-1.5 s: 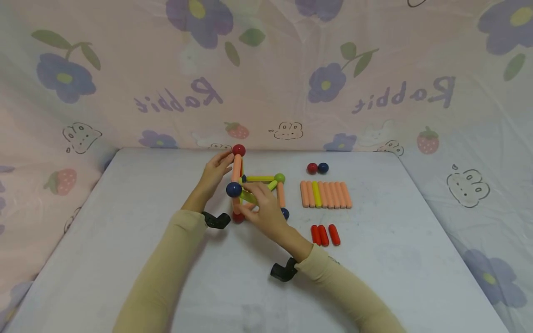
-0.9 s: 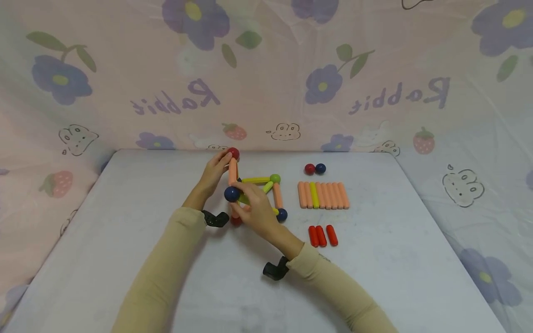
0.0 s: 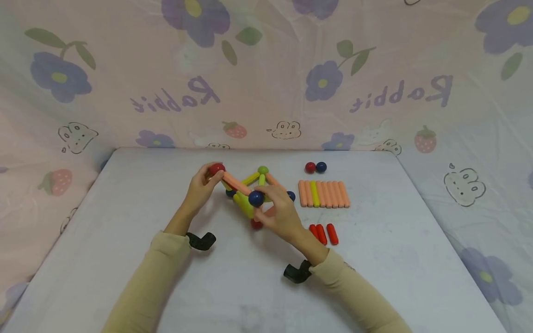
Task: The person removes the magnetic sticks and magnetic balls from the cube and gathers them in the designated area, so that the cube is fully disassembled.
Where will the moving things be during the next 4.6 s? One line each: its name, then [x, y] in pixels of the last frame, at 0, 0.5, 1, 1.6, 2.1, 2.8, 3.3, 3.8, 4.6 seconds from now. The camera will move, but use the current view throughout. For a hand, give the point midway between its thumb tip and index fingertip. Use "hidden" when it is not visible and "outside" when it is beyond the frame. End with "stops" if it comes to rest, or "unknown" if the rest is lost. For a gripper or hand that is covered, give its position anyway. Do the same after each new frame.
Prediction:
magnetic stick and ball frame: [252, 192] [260, 196] [265, 197] stops
dark blue magnetic ball: [257, 198] [284, 196] [291, 197] [295, 197] [296, 197] [300, 197] [316, 186] [331, 172] [332, 167]
long peach magnetic stick: [236, 183] [257, 193] [265, 192] [269, 196] stops
long peach magnetic stick: [257, 212] [281, 210] [288, 211] [291, 211] [291, 210] stops
red magnetic ball: [217, 170] [229, 188] [237, 187] [240, 196] stops
lime green magnetic stick: hidden [235, 200] [241, 203] [243, 214] stops
left hand: [224, 168] [238, 188] [248, 186] [253, 195] stops
right hand: [256, 199] [280, 197] [290, 198] [289, 198] [292, 198] [296, 194] [311, 186] [330, 170] [335, 166]

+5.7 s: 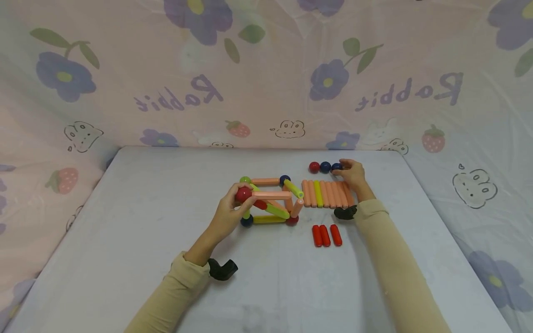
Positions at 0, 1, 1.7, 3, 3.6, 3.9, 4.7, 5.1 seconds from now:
long peach magnetic stick: [272, 195] [271, 195] [267, 197] [352, 192] stops
right hand: [340, 165] [298, 185] [255, 200] [351, 185] [359, 186] [359, 187] [302, 213] [295, 215]

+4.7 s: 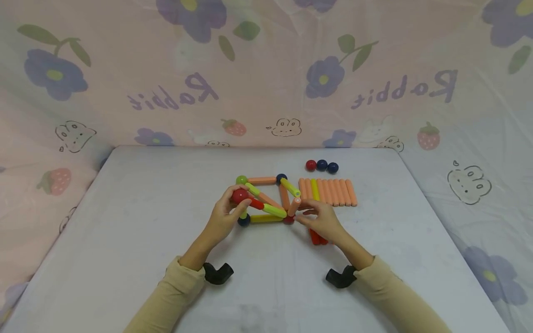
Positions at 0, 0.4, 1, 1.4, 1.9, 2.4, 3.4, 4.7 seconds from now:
long peach magnetic stick: [294, 207] [294, 206] [301, 202] [326, 192] [349, 185] [358, 191] stops
right hand: [299, 212] [292, 214] [298, 209] [323, 199] [354, 190] [364, 193] [337, 197] [292, 191]

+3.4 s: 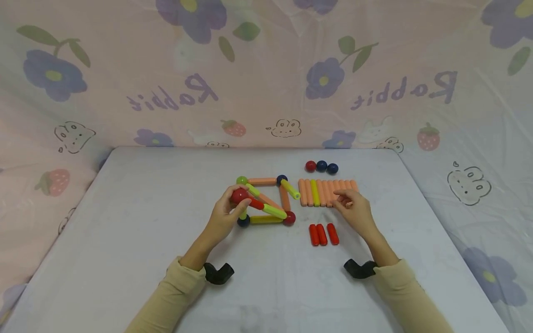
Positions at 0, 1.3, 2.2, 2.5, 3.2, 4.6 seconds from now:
short lime green magnetic stick: [295, 193] [295, 190] [337, 217] [341, 229] [336, 232] hidden
right hand: [337, 198] [292, 192] [337, 214] [341, 227] [338, 230] [286, 184]

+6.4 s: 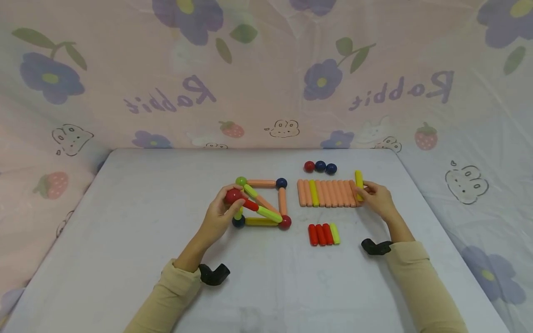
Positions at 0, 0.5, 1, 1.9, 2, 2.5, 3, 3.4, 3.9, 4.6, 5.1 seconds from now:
long yellow magnetic stick: [360, 184] [362, 192] [362, 193] [363, 198] stops
red magnetic ball: [233, 196] [233, 197] [234, 197] [240, 201] [240, 201] [240, 202] [241, 197] [268, 186] [317, 183] [346, 170] [345, 169]
left hand: [245, 195] [245, 197] [245, 200] [251, 208] [251, 208] [248, 207] [249, 207] [251, 207] [252, 208] [245, 217] [244, 225]
right hand: [362, 186] [365, 190] [367, 191] [276, 203] [262, 205] [242, 203] [244, 197] [269, 188] [321, 184] [352, 170] [350, 169]

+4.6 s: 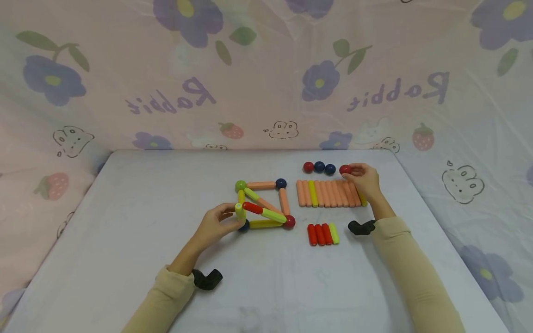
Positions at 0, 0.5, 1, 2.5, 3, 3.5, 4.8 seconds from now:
lime green magnetic stick: [240, 213] [240, 213] [240, 214] [240, 214] [239, 212] [240, 212] [225, 224]
left hand: [245, 216] [244, 225] [244, 225] [244, 225] [243, 224] [243, 224] [235, 223]
right hand: [350, 170] [349, 170] [346, 168] [348, 164] [316, 186] [258, 226] [226, 224]

